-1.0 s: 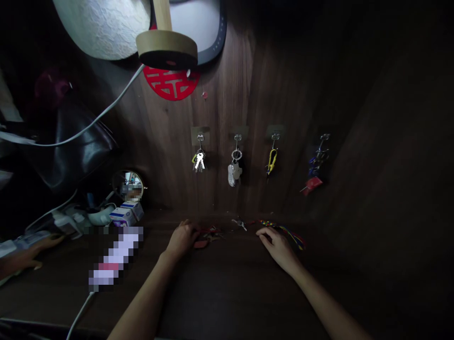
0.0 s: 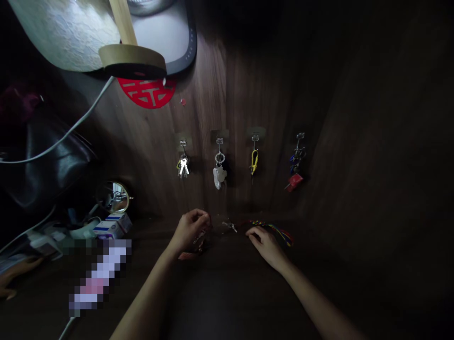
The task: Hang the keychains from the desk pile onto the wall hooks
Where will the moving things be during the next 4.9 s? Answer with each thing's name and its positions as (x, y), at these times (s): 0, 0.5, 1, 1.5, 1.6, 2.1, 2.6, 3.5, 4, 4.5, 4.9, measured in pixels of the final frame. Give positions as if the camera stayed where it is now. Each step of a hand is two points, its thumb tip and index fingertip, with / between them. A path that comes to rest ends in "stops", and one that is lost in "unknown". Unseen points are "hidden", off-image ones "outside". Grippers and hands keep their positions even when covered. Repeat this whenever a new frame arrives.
key on thick red cord loop: (206, 230) (231, 228) (235, 233) (231, 238) (232, 238) (233, 234) (265, 179) (256, 164) stops
left hand: (209, 215)/(208, 219) (232, 219)/(232, 215) (225, 218)/(226, 219) (215, 219)/(216, 222) (217, 220)/(218, 223) (223, 223)/(223, 227) (232, 235)/(235, 240) (230, 235)/(234, 240) (230, 238)/(235, 242) (235, 247)/(240, 249) (210, 234)/(215, 234)
right hand: (251, 235)/(246, 237) (240, 241)/(233, 228) (247, 231)/(235, 230) (244, 231)/(232, 228) (242, 232)/(231, 227) (238, 235)/(239, 241) (268, 184)/(267, 186) (256, 168)/(258, 172) (254, 192)/(256, 190) (243, 227)/(244, 228) (240, 232)/(240, 234)

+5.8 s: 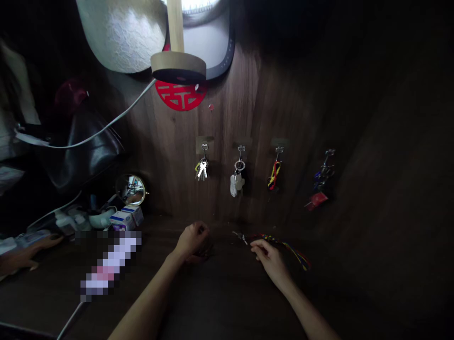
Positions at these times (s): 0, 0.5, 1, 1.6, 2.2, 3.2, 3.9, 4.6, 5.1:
keys on thin red string: (205, 236) (215, 231) (230, 233) (237, 235) (242, 237) (245, 239) (278, 201) (275, 182) (276, 175)
left hand: (206, 231)/(208, 233) (218, 219)/(221, 225) (229, 224)/(230, 215) (231, 228)/(234, 216) (231, 225)/(237, 220) (247, 248)/(246, 230) (242, 253)/(248, 252) (239, 253)/(245, 254) (239, 254)/(246, 256)
right hand: (253, 246)/(251, 248) (254, 244)/(251, 245) (252, 246)/(247, 247) (247, 250)/(243, 239) (251, 241)/(244, 236) (248, 242)/(246, 247) (279, 202)/(278, 205) (278, 180)/(276, 184) (277, 212)/(275, 213)

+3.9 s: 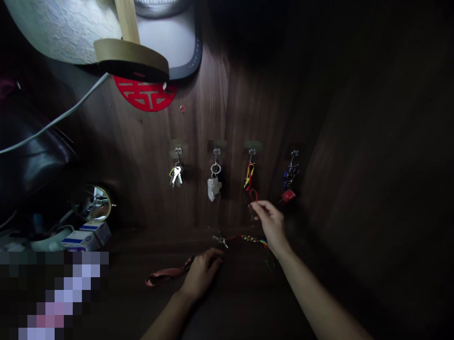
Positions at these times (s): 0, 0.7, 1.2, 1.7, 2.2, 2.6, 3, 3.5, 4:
keys on thin red string: (253, 202) (250, 183) (250, 177) stops
salmon pink strap keychain: (169, 274) (169, 274) (169, 274) (169, 274) (169, 274) (169, 274) (159, 286) (197, 301) (233, 283)
left hand: (221, 260)/(227, 258) (218, 260)/(225, 260) (218, 261)/(225, 262) (223, 270)/(230, 270) (227, 277)/(235, 277) unknown
right hand: (254, 204)/(253, 206) (251, 182)/(251, 185) (252, 213)/(251, 214) (248, 239)/(247, 242) (243, 244)/(240, 247) (242, 245)/(239, 248) (240, 246)/(238, 249) (230, 251)/(225, 249) (226, 256)/(219, 257)

